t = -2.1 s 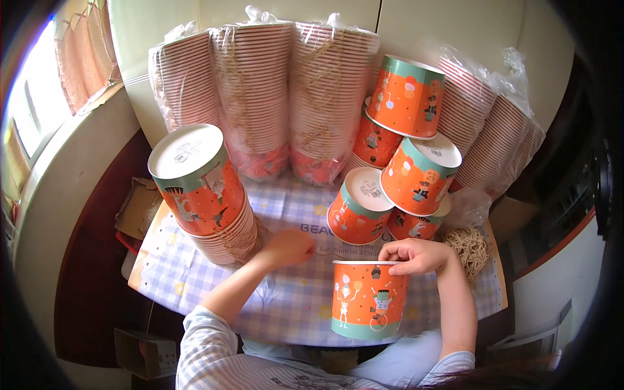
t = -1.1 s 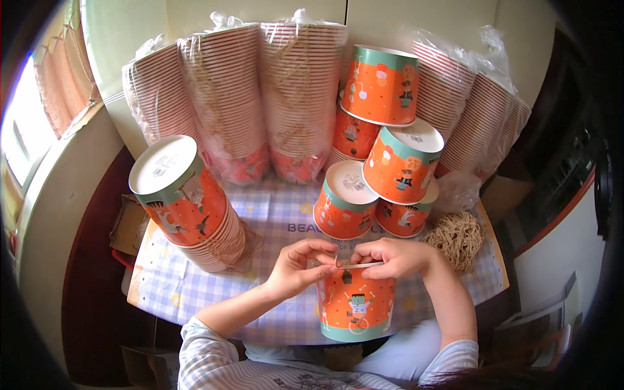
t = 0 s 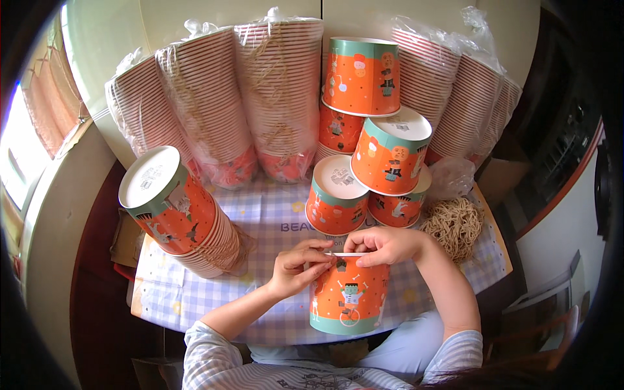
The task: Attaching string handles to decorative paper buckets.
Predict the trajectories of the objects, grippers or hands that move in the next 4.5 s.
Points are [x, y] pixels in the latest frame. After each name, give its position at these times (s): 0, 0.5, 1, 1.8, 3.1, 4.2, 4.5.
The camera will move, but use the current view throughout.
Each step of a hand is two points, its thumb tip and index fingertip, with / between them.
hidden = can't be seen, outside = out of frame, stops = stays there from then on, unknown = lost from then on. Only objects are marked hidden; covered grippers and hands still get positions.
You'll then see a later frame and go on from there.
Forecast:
orange and green paper bucket: [349, 293] [349, 292] [357, 301] [352, 300] [354, 249] stops
left hand: [326, 265]/[330, 260] [326, 264]/[329, 259] [332, 270]/[335, 267] [330, 268]/[324, 254] [329, 274]/[332, 263] [332, 275]/[326, 269] [327, 277]/[323, 271]
right hand: [356, 266]/[348, 262] [356, 266]/[347, 260] [344, 263]/[332, 265] [343, 264]/[338, 263] [345, 254]/[340, 255] [335, 266]/[333, 265] [342, 260]/[339, 260]

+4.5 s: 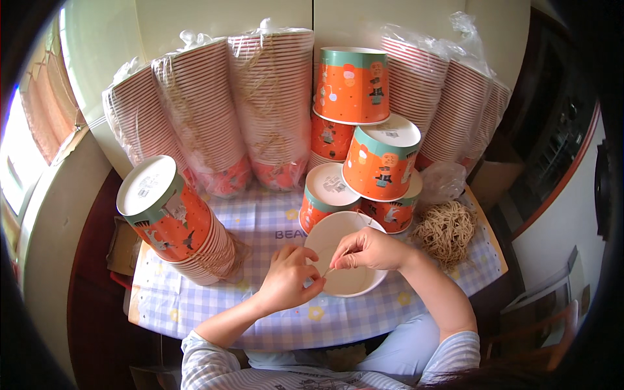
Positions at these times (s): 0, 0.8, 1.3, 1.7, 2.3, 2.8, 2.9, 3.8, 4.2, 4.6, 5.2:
tan string handle: [329, 271] [324, 264] [315, 252] [316, 260] [314, 261] [314, 261] [314, 261] [314, 261] stops
left hand: [321, 282]/[317, 277] [315, 267]/[319, 266] [309, 262]/[312, 262] [306, 259]/[305, 258] [302, 263]/[302, 253] [309, 262]/[311, 260] [311, 261]/[313, 263] [309, 261]/[306, 261] [314, 265]/[308, 264] [314, 265]/[307, 262] [315, 268]/[316, 264]
right hand: [335, 265]/[332, 265] [323, 270]/[321, 265] [314, 264]/[311, 250] [315, 267]/[315, 259] [319, 264]/[317, 259] [318, 264]/[316, 261] [318, 263]/[316, 261] [318, 262]/[316, 259] [319, 261]/[318, 260] [324, 265]/[321, 260] [318, 271]/[322, 260]

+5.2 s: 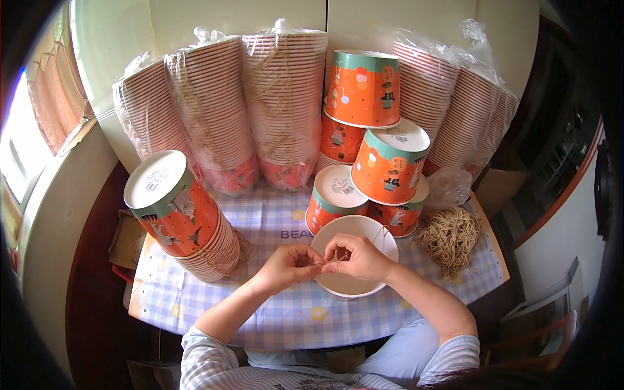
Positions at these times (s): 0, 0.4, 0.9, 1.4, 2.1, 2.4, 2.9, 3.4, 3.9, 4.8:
left hand: [321, 268]/[321, 264] [321, 271]/[317, 257] [320, 267]/[316, 263] [315, 265]/[313, 260] [316, 262]/[315, 257] [318, 264]/[313, 259] [320, 273]/[318, 266] [316, 265]/[318, 264] [304, 248]/[302, 247] [320, 266]/[320, 263]
right hand: [323, 271]/[328, 260] [323, 270]/[323, 265] [325, 264]/[327, 260] [324, 263]/[327, 259] [324, 263]/[322, 257] [324, 264]/[318, 260] [329, 255]/[330, 254] stops

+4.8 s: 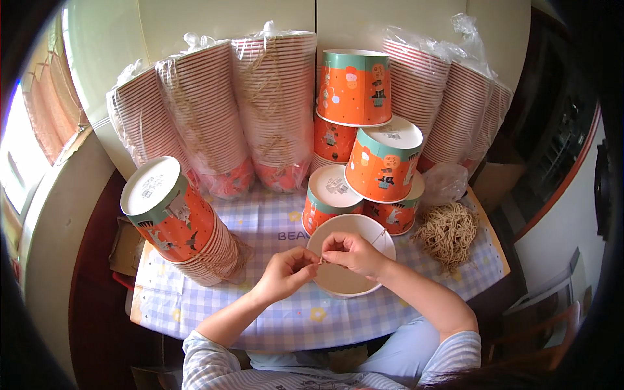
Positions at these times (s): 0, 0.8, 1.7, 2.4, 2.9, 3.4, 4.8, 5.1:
left hand: [316, 266]/[317, 264] [313, 261]/[313, 255] [308, 257]/[308, 252] [305, 258]/[304, 254] [304, 256]/[303, 254] [312, 272]/[315, 272] [315, 266]/[313, 263] [315, 266]/[313, 263]

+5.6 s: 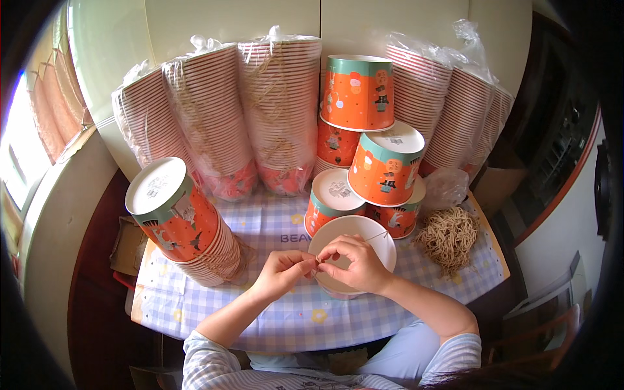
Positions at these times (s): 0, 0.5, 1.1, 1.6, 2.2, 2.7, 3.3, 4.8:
orange and green paper bucket: [352, 256] [352, 256] [345, 254] [333, 252] [331, 252] [331, 252] [328, 252] [321, 250]
tan string handle: [317, 263] [317, 266] [309, 262] [299, 237] [294, 279] [297, 294] stops
left hand: [311, 262]/[318, 265] [313, 260]/[316, 262] [294, 243]/[298, 248] [279, 229]/[286, 237] [285, 297]/[294, 293] [288, 306]/[284, 301] [292, 315]/[286, 310] [292, 318]/[284, 312]
right hand: [321, 268]/[324, 261] [322, 269]/[324, 265] [321, 274]/[324, 271] [316, 283]/[318, 280] [311, 331]/[308, 325] [305, 312]/[297, 309] [302, 306]/[297, 309] [302, 303]/[298, 307]

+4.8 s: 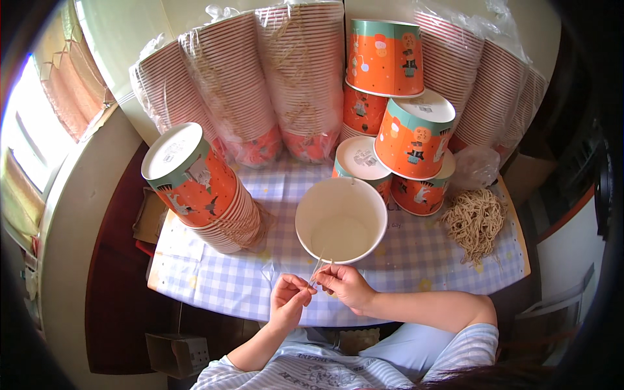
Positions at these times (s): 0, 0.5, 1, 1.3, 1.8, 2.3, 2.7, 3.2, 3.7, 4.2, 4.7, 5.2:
orange and green paper bucket: [341, 220] [300, 223] [300, 224] [300, 224] [295, 228] [292, 228] [292, 226] [289, 229] [288, 229] [287, 229] [283, 234] [291, 233]
tan string handle: [317, 267] [294, 262] [296, 261] [292, 258] [292, 264] [285, 267] [286, 264] [286, 266] [293, 265] [290, 265] [293, 269] [299, 270]
left hand: [305, 290]/[298, 283] [308, 288]/[302, 281] [312, 286]/[309, 280] [305, 280]/[311, 280] [305, 289]/[312, 293] [319, 287]/[323, 283] [327, 283]/[331, 284] [336, 281]/[340, 281] [336, 289]/[338, 289] [335, 281]/[339, 282] [339, 279]/[344, 286] [336, 283]/[341, 278]
right hand: [317, 275]/[313, 280] [327, 268]/[324, 272] [323, 279]/[319, 278] [324, 274]/[320, 276] [332, 256]/[325, 258] [326, 261]/[323, 259] [331, 257]/[330, 256] [336, 249]/[337, 246] [338, 246]/[339, 240] [333, 247]/[333, 243] [332, 248]/[332, 243] [340, 248]/[342, 238]

